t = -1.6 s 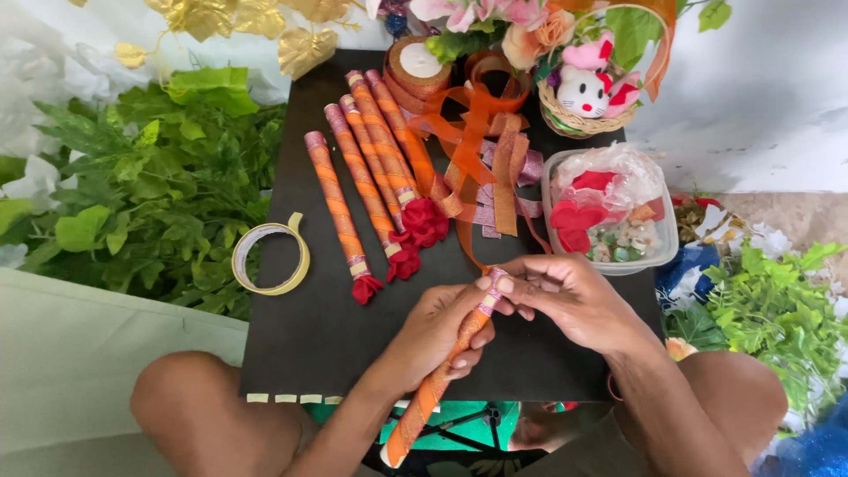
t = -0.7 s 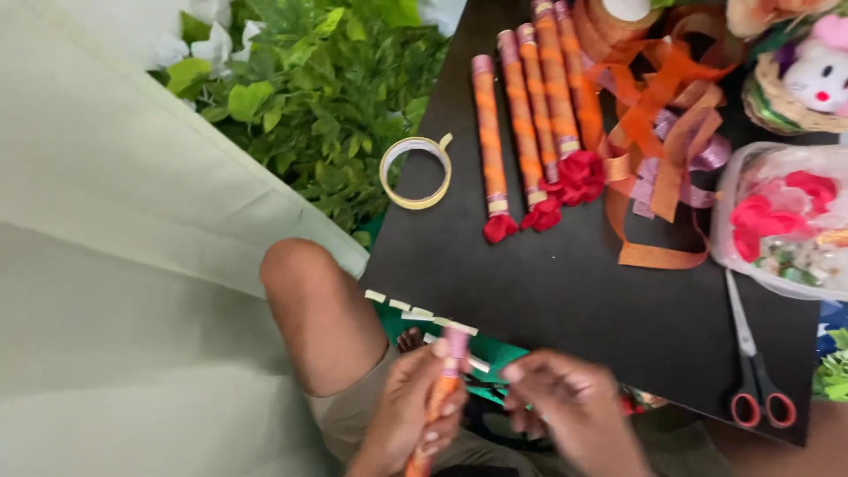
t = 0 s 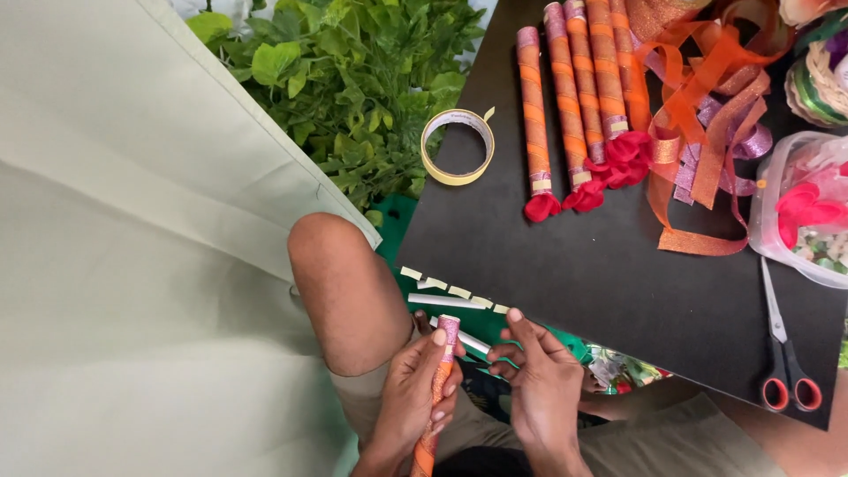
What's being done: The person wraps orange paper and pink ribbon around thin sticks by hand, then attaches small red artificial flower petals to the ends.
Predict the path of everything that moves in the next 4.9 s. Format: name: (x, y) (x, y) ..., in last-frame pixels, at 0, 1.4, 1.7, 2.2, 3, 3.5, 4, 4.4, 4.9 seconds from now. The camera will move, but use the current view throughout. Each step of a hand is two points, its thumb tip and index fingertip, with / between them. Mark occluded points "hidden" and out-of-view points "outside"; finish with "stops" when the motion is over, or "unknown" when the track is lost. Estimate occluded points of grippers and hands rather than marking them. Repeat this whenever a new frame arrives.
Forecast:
orange wrapped stick: (436, 404) (664, 281) (651, 283) (648, 288) (649, 288) (648, 288) (646, 285) (649, 285) (634, 281)
small masking tape piece: (502, 309) (759, 184) (730, 191) (724, 195) hidden hidden hidden hidden hidden
left hand: (442, 332)/(459, 358) (705, 189)/(701, 226) (688, 192)/(687, 225) (692, 196)/(681, 237) (694, 199)/(686, 237) (689, 200)/(682, 237) (686, 202)/(684, 238) (691, 199)/(676, 247) (676, 194)/(678, 236)
right hand: (514, 312)/(509, 325) (734, 203)/(731, 205) (708, 209)/(707, 209) (697, 208)/(705, 216) (697, 202)/(701, 215) (695, 200)/(692, 205) (695, 197)/(684, 195) (697, 195)/(677, 190) (679, 197)/(660, 193)

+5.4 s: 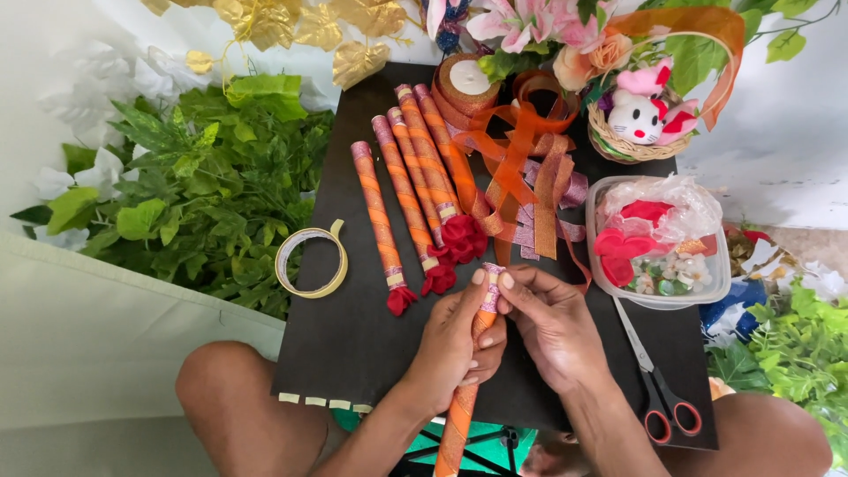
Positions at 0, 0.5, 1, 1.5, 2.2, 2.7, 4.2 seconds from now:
orange wrapped stick: (468, 376) (466, 380) (460, 379) (458, 381) (453, 385) (431, 340) (460, 368)
small masking tape piece: hidden hidden (495, 291) (487, 308) (485, 313) (412, 260) hidden
left hand: (482, 270)/(499, 318) (487, 272)/(503, 319) (489, 275)/(501, 317) (488, 275)/(503, 318) (488, 280)/(498, 326) (381, 238)/(429, 261) (479, 275)/(507, 303)
right hand: (503, 285)/(500, 283) (500, 280)/(490, 290) (509, 284)/(499, 312) (500, 287)/(490, 294) (499, 290)/(495, 315) (489, 307)/(461, 303) (561, 241)/(551, 235)

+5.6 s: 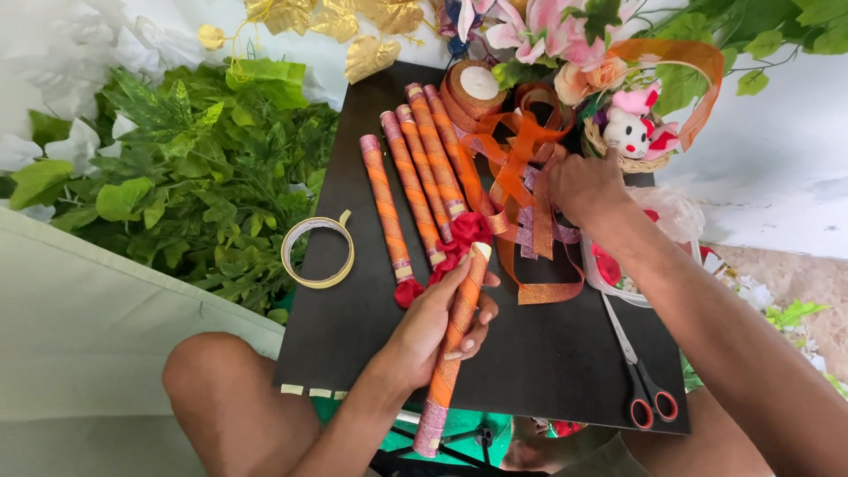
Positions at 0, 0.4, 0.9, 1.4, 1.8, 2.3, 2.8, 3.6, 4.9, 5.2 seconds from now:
orange wrapped stick: (453, 348) (463, 352) (466, 347) (463, 344) (465, 357) (472, 352) (465, 348) (458, 348) (315, 330) (311, 334)
pink glitter ribbon strip: hidden (583, 164) (515, 277) (510, 280) (545, 295) (541, 295) (530, 292) (528, 304) (380, 309) (373, 314)
small masking tape piece: (433, 444) hidden hidden hidden hidden hidden hidden hidden (231, 375) (226, 379)
left hand: (466, 260)/(498, 284) (482, 268)/(505, 294) (476, 261)/(491, 306) (485, 268)/(495, 294) (508, 290)/(506, 317) (505, 287)/(514, 301) (501, 291)/(523, 276) (520, 307)/(521, 316) (383, 301)/(375, 313) (380, 304)/(369, 322)
right hand: (571, 183)/(567, 193) (605, 163)/(597, 166) (537, 287)/(526, 281) (528, 288)/(515, 284) (520, 303)/(519, 308) (530, 296)/(525, 288) (524, 288)/(525, 294) (532, 314)/(524, 282) (381, 410)/(382, 406) (376, 405)/(376, 405)

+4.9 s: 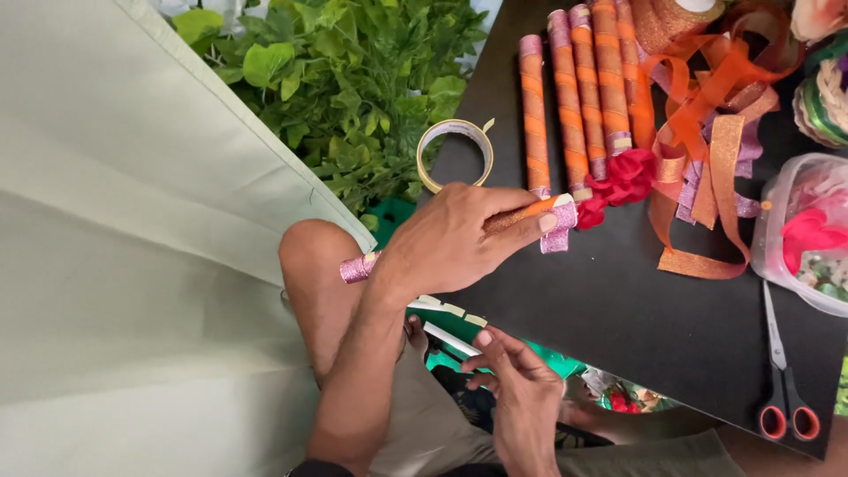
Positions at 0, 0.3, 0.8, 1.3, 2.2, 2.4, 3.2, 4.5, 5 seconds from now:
orange wrapped stick: (457, 236) (453, 240) (457, 244) (464, 252) (532, 302) (535, 300) (535, 300) (534, 286) (536, 287)
pink glitter ribbon strip: (558, 228) (553, 230) (556, 235) (564, 253) (638, 333) (641, 330) (634, 332) (634, 304) (640, 300)
small masking tape piece: (370, 258) (365, 261) (369, 261) (379, 263) (455, 278) stops
small masking tape piece: (476, 319) (472, 320) (471, 319) (489, 324) (669, 316) (667, 312) (653, 314) (661, 283) (661, 281)
left hand: (547, 222)/(521, 236) (543, 225)/(514, 242) (550, 230)/(506, 249) (563, 241)/(521, 260) (639, 328)/(592, 329) (641, 326)/(593, 327) (638, 321)/(595, 323) (631, 298)/(573, 304) (632, 297)/(584, 303)
right hand: (483, 334)/(479, 331) (480, 328)/(475, 329) (485, 325)/(476, 334) (493, 336)/(495, 333) (657, 317)/(659, 325) (654, 316)/(657, 322) (656, 333)/(633, 294) (656, 315)/(630, 264) (661, 292)/(640, 271)

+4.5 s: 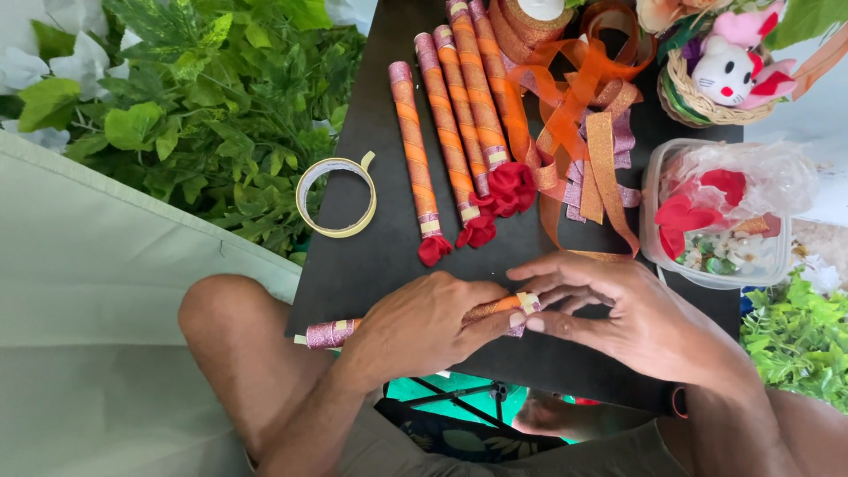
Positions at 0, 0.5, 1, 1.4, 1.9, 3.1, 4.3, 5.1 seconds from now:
orange wrapped stick: (424, 319) (425, 320) (425, 306) (429, 307) (447, 314) (485, 346) (494, 347) (503, 337)
pink glitter ribbon strip: (521, 321) (524, 316) (522, 291) (524, 293) (542, 296) (562, 298) (554, 280) (579, 268)
small masking tape piece: (529, 302) (526, 302) (522, 263) (526, 262) (539, 270) (559, 278) (555, 260) hidden
left hand: (515, 316)/(467, 329) (515, 315)/(476, 327) (521, 283)/(503, 293) (523, 285)/(509, 289) (534, 275)/(501, 321) (553, 275)/(553, 303) (540, 258)/(549, 293) (546, 259)/(535, 317)
right hand: (534, 333)/(507, 283) (541, 306)/(522, 286) (528, 281)/(515, 262) (528, 280)/(517, 265) (544, 292)/(530, 276) (571, 299)/(551, 270) (561, 282)/(538, 244) (562, 290)/(559, 246)

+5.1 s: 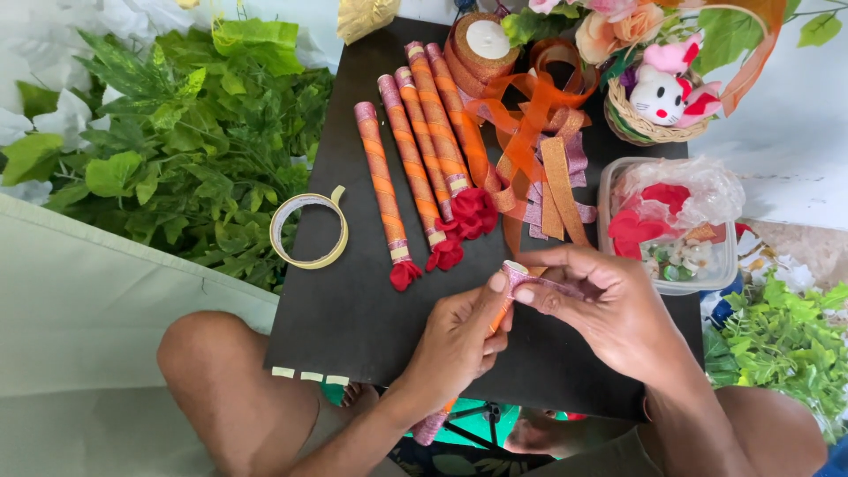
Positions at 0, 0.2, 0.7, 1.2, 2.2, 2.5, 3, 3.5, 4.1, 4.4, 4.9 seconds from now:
orange wrapped stick: (468, 352) (466, 348) (469, 359) (465, 359) (453, 341) (453, 339) (458, 349) (461, 354) (461, 358) (468, 352) (464, 358)
pink glitter ribbon strip: (535, 282) (527, 282) (522, 283) (521, 288) (519, 278) (514, 275) (510, 276) (510, 274) (510, 278) (512, 276) (507, 271)
left hand: (502, 276)/(498, 332) (495, 269)/(493, 325) (495, 272)/(498, 334) (498, 273)/(495, 339) (498, 277)/(489, 327) (497, 276)/(483, 326) (496, 272)/(490, 325) (497, 271)/(495, 324) (489, 269)/(495, 328) (493, 266)/(511, 312) (502, 274)/(498, 321)
right hand: (523, 304)/(519, 262) (525, 293)/(536, 299) (525, 289)/(532, 298) (522, 295)/(507, 277) (508, 284)/(497, 274) (513, 285)/(516, 290) (516, 284)/(518, 290) (515, 285)/(521, 290) (513, 286)/(500, 270) stops

